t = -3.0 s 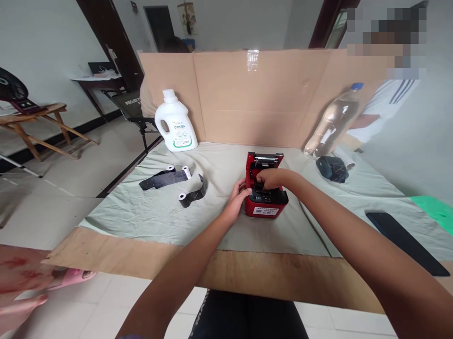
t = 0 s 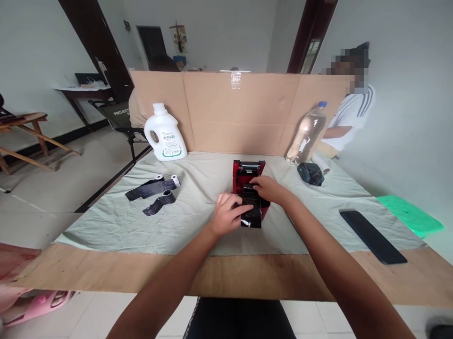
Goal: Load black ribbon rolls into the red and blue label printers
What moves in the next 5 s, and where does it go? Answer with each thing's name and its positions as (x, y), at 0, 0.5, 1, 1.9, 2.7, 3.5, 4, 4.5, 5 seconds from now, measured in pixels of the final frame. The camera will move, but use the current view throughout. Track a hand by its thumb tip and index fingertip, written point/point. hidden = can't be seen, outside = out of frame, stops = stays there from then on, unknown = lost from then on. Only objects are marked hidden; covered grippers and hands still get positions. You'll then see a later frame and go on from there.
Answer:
red and black label printer: (249, 191) (249, 191) (251, 193) (250, 196) (173, 156) (172, 162) stops
small dark blue label printer: (310, 173) (310, 173) (310, 173) (310, 173) (310, 173) (310, 173) (311, 172) (259, 186) (247, 190)
left hand: (245, 209)/(252, 207) (247, 209)/(252, 207) (248, 212)/(254, 209) (243, 204)/(232, 182) (164, 158)/(169, 148) unknown
right hand: (255, 186)/(247, 188) (252, 180)/(252, 184) (264, 181)/(262, 177) (270, 200)/(263, 187) (176, 164)/(184, 145) (279, 187)/(278, 181) (304, 175)/(317, 169) (255, 193)/(273, 176) (240, 197)/(261, 183)

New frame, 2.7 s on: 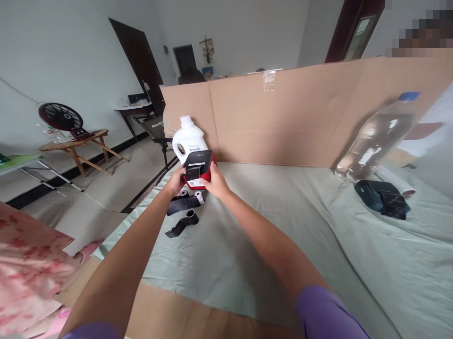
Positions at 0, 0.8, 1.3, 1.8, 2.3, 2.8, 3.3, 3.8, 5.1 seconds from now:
small dark blue label printer: (381, 199) (381, 199) (383, 198) (302, 216) (285, 220) (285, 226) stops
right hand: (201, 180)/(210, 160) (335, 221)/(331, 210) (370, 200)/(393, 193) (296, 226)/(323, 202) (276, 228)/(305, 211) (298, 219)/(290, 212) (298, 220)/(299, 209) (301, 219)/(303, 208) (300, 221)/(298, 210)

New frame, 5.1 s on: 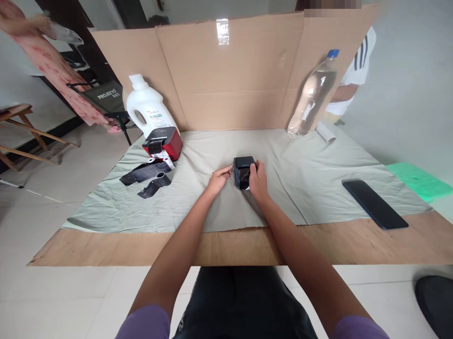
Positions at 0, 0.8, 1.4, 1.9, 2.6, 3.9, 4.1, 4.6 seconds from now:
black ribbon roll with white core: (163, 179) (163, 179) (163, 179) (163, 179) (163, 179) (246, 164) stops
black ribbon roll with white core: hidden hidden (244, 165) (240, 152) (177, 182) stops
left hand: (227, 176)/(235, 166) (228, 170)/(235, 159) (239, 163)/(242, 161) (237, 160)/(236, 157) (183, 185)/(178, 184) (247, 178)/(236, 163) (247, 179)/(240, 165) (244, 182)/(243, 170)

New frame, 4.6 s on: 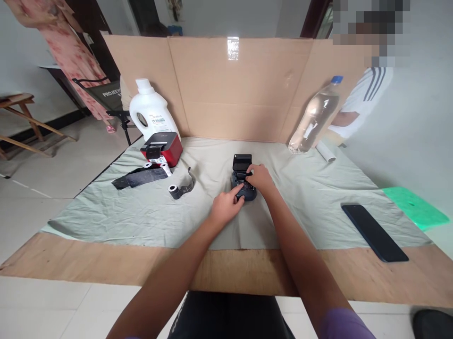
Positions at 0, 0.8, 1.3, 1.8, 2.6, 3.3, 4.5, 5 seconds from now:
small dark blue label printer: (243, 180) (243, 180) (243, 180) (245, 184) (244, 185) (289, 167) (316, 163) (316, 163)
left hand: (242, 197)/(242, 184) (242, 197)/(243, 184) (242, 197)/(243, 190) (240, 196)/(242, 193) (240, 190)/(242, 187) (277, 194)/(275, 182) unknown
right hand: (249, 178)/(247, 173) (244, 176)/(239, 175) (250, 161)/(254, 159) (249, 177)/(249, 170) (253, 179)/(251, 173) (286, 177)/(302, 167) (180, 156)/(186, 149) (165, 156)/(170, 138)

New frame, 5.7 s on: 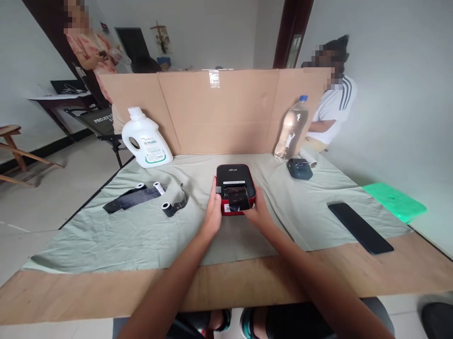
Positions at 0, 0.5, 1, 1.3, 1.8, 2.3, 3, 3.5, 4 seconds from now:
black ribbon roll with white core: hidden hidden hidden hidden (233, 198) (231, 192) (228, 180) (147, 183) (162, 195)
left hand: (217, 193)/(217, 178) (220, 198)/(221, 186) (218, 197)/(216, 188) (219, 198)/(217, 186) stops
right hand: (239, 203)/(245, 180) (239, 209)/(246, 185) (236, 210)/(250, 184) (235, 209)/(247, 184) (237, 213)/(247, 184) (236, 188)/(232, 191) (229, 182)/(227, 179) (148, 188)/(144, 182) (162, 199)/(160, 194)

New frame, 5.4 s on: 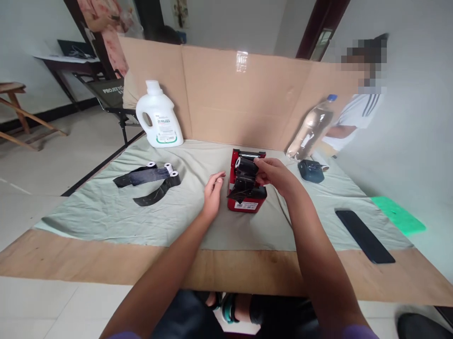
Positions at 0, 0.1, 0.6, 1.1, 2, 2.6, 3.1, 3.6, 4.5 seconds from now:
black ribbon roll with white core: (246, 167) (246, 169) (233, 179) (236, 180) (231, 177) (245, 180) (246, 182) (247, 186) hidden
left hand: (221, 177)/(226, 172) (222, 176)/(226, 168) (236, 179)/(229, 169) (237, 181)/(222, 168) (236, 180)/(225, 170) (239, 187)/(231, 173) (248, 209)/(253, 194) (240, 199)/(251, 196) (243, 205)/(252, 200)
right hand: (248, 158)/(257, 171) (248, 160)/(258, 174) (239, 174)/(240, 180) (244, 179)/(237, 177) (242, 174)/(236, 176) (248, 175)/(247, 176) (249, 177)/(247, 175) (252, 172)/(253, 177) (263, 182)/(263, 173)

